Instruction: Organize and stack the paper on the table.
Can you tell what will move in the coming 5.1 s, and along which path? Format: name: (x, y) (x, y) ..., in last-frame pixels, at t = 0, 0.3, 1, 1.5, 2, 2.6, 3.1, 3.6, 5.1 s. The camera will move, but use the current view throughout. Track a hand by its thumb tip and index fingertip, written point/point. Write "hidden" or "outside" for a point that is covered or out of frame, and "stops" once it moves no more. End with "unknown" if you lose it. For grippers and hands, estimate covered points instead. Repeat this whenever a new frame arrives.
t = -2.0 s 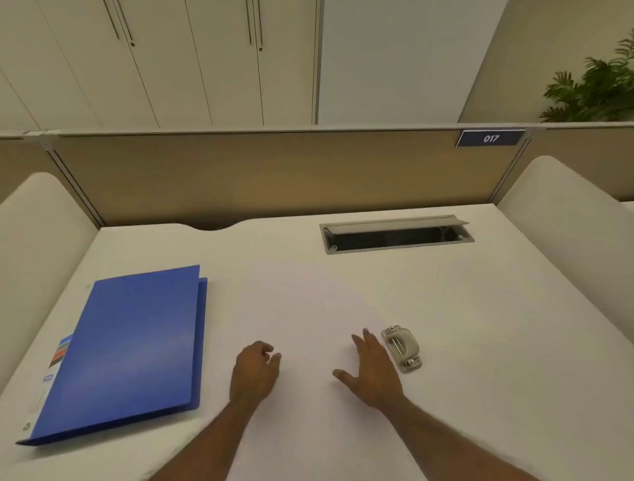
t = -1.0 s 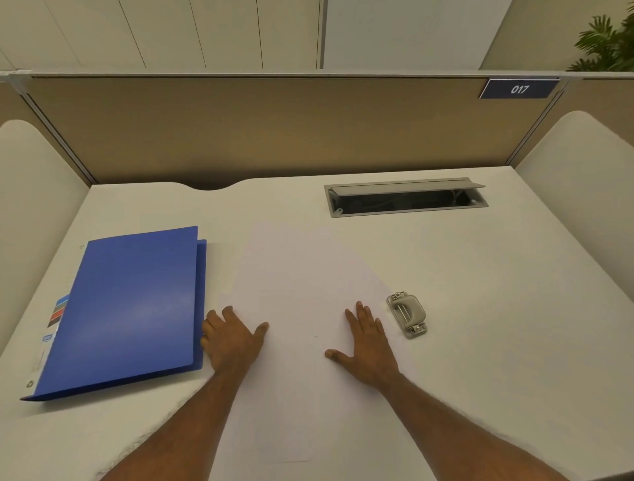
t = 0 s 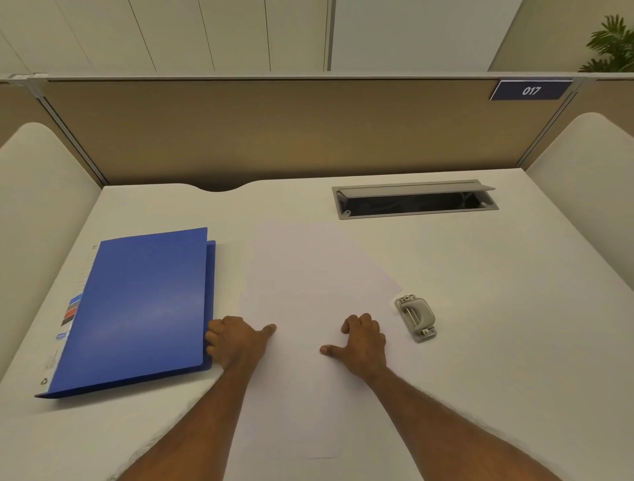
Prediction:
white paper sheet: (290, 377) (290, 372) (295, 337) (380, 308) (369, 299) (323, 280) (313, 319) (258, 303) (271, 301)
white paper sheet: (290, 264) (290, 264) (290, 264) (290, 264) (286, 245) (253, 175) hidden hidden hidden
white paper sheet: (363, 288) (363, 288) (363, 288) (363, 288) (363, 288) (363, 288) (363, 288) (363, 288) (372, 307)
left hand: (273, 325)/(230, 328) (276, 328)/(235, 313) (267, 300)/(261, 292) (277, 298)/(231, 307) (277, 297)/(257, 289) (276, 302)/(278, 291) (275, 326)/(272, 313) (219, 322)/(215, 303) (229, 318)/(223, 300)
right hand: (320, 348)/(343, 332) (319, 348)/(342, 333) (332, 336)/(334, 329) (414, 318)/(410, 314) (403, 314)/(397, 309) (358, 293)/(356, 289) (345, 322)/(346, 303) (360, 322)/(388, 303) (383, 268)/(388, 264)

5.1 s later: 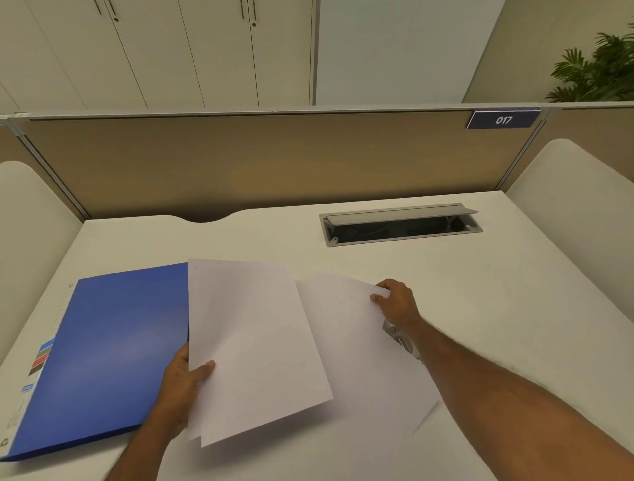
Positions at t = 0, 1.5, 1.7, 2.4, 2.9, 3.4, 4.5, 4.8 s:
white paper sheet: (254, 345) (299, 334) (299, 329) (259, 339) (270, 346) (289, 369) (318, 306) (320, 293)
white paper sheet: (362, 342) (349, 271) hidden hidden hidden hidden hidden hidden
white paper sheet: hidden hidden hidden (341, 348) (349, 383) hidden hidden hidden
left hand: (213, 359)/(206, 339) (245, 342)/(242, 325) (254, 339)/(253, 323) (221, 347)/(218, 331) (234, 354)/(231, 335) (252, 370)/(238, 353) (280, 292)/(263, 271) (282, 297)/(267, 273)
right hand: (372, 296)/(377, 292) (354, 301)/(352, 294) (332, 316)/(329, 302) (321, 353)/(363, 343) (348, 331)/(344, 319) (324, 343)/(347, 325) (353, 292)/(365, 271) (354, 288)/(363, 268)

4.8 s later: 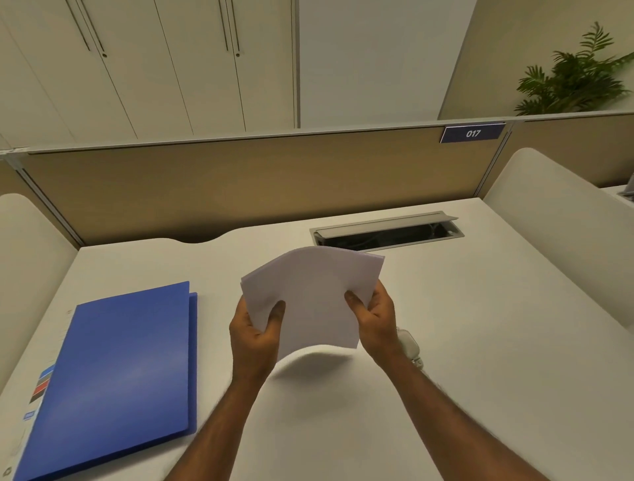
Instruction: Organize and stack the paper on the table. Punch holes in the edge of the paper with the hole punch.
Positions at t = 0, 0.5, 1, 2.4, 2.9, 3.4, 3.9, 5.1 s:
white paper sheet: (314, 300) (311, 314) (325, 386) (350, 374) (348, 377) (360, 373) (353, 368) (359, 370)
left hand: (279, 305)/(264, 284) (277, 322)/(275, 312) (294, 376)/(287, 365) (322, 364)/(316, 356) (320, 365)/(314, 356) (331, 360)/(324, 352) (325, 356)/(319, 349) (334, 359)/(325, 350)
right hand: (345, 293)/(353, 275) (349, 308)/(349, 303) (352, 351)/(356, 354) (402, 344)/(405, 344) stops

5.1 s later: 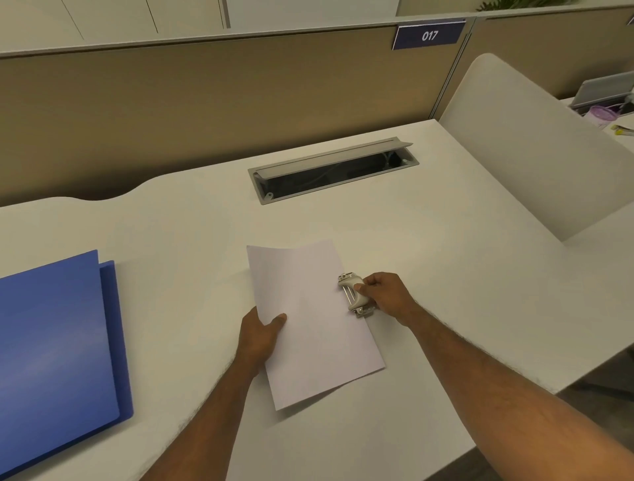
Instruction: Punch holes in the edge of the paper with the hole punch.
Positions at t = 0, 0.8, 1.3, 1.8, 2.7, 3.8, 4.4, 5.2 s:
white paper sheet: (311, 320) (312, 319) (311, 319) (309, 322) (303, 329) (295, 327) (277, 324) (235, 297)
left hand: (284, 314)/(274, 305) (285, 313)/(275, 303) (284, 314)/(274, 303) (280, 314)/(270, 304) (273, 321)/(262, 312) (263, 322)/(252, 311) (247, 318)/(239, 308) (198, 316)/(186, 303)
right hand: (356, 287)/(359, 292) (355, 289)/(386, 290) (356, 289)/(380, 295) (354, 295)/(373, 297) (359, 289)/(363, 299) (362, 283)/(362, 297) (363, 281)/(372, 280) (281, 290)/(276, 287)

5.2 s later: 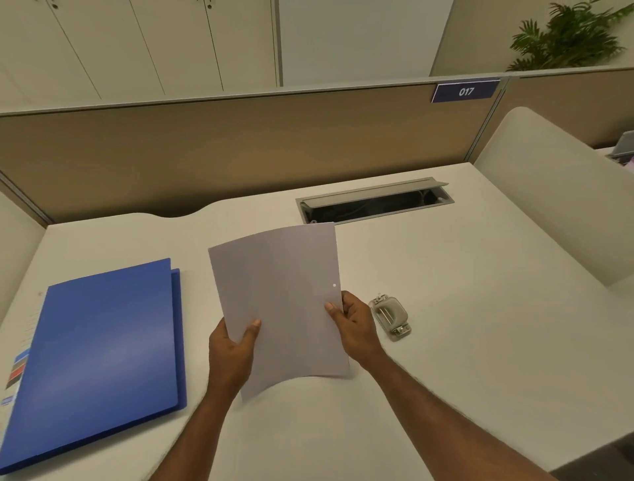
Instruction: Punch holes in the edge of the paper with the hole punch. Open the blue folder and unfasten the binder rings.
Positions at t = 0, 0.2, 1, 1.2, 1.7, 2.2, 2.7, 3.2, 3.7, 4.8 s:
blue ring binder folder: (94, 357) (94, 357) (94, 357) (94, 357) (94, 357) (94, 357) (94, 357) (120, 345) (171, 363) (141, 383)
white paper sheet: (287, 305) (278, 293) (266, 297) (242, 291) (288, 320) (295, 330) stops
left hand: (255, 319)/(246, 307) (248, 317)/(235, 303) (245, 315)/(240, 305) (258, 302)/(252, 297) (239, 349)/(245, 353) (252, 368)/(244, 361) (79, 357)/(52, 349) (43, 385)/(17, 380) (99, 411)/(61, 394) outside/(46, 464)
right hand: (327, 303)/(323, 301) (323, 294)/(320, 297) (245, 393)/(262, 330) (273, 347)/(267, 314) (328, 338)/(319, 327) (335, 349)/(339, 341) (241, 335)/(250, 325) (163, 354)/(179, 342) (218, 376)/(223, 362) (206, 410)/(217, 374)

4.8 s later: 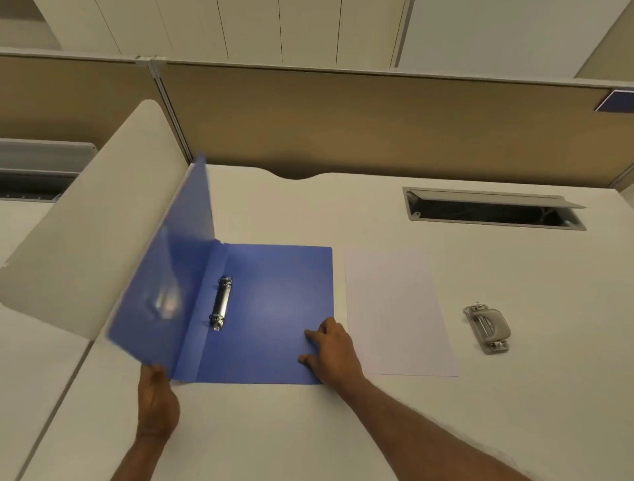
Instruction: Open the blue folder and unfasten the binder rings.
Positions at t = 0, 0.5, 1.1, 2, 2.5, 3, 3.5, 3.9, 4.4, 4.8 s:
blue ring binder folder: (243, 312) (227, 315) (223, 309) stops
left hand: (165, 358)/(177, 348) (119, 364)/(134, 357) (202, 316)/(216, 321) (202, 314)/(213, 320) (298, 308)/(295, 299) (353, 345)/(345, 316) (353, 346)/(347, 315) stops
right hand: (298, 353)/(309, 326) (298, 351)/(308, 329) (235, 329)/(236, 316) (228, 338)/(221, 323) (392, 299)/(393, 293) (413, 314)/(444, 308) (405, 309)/(444, 316) (401, 319)/(442, 318) (408, 304)/(424, 311) (427, 315)/(427, 301)

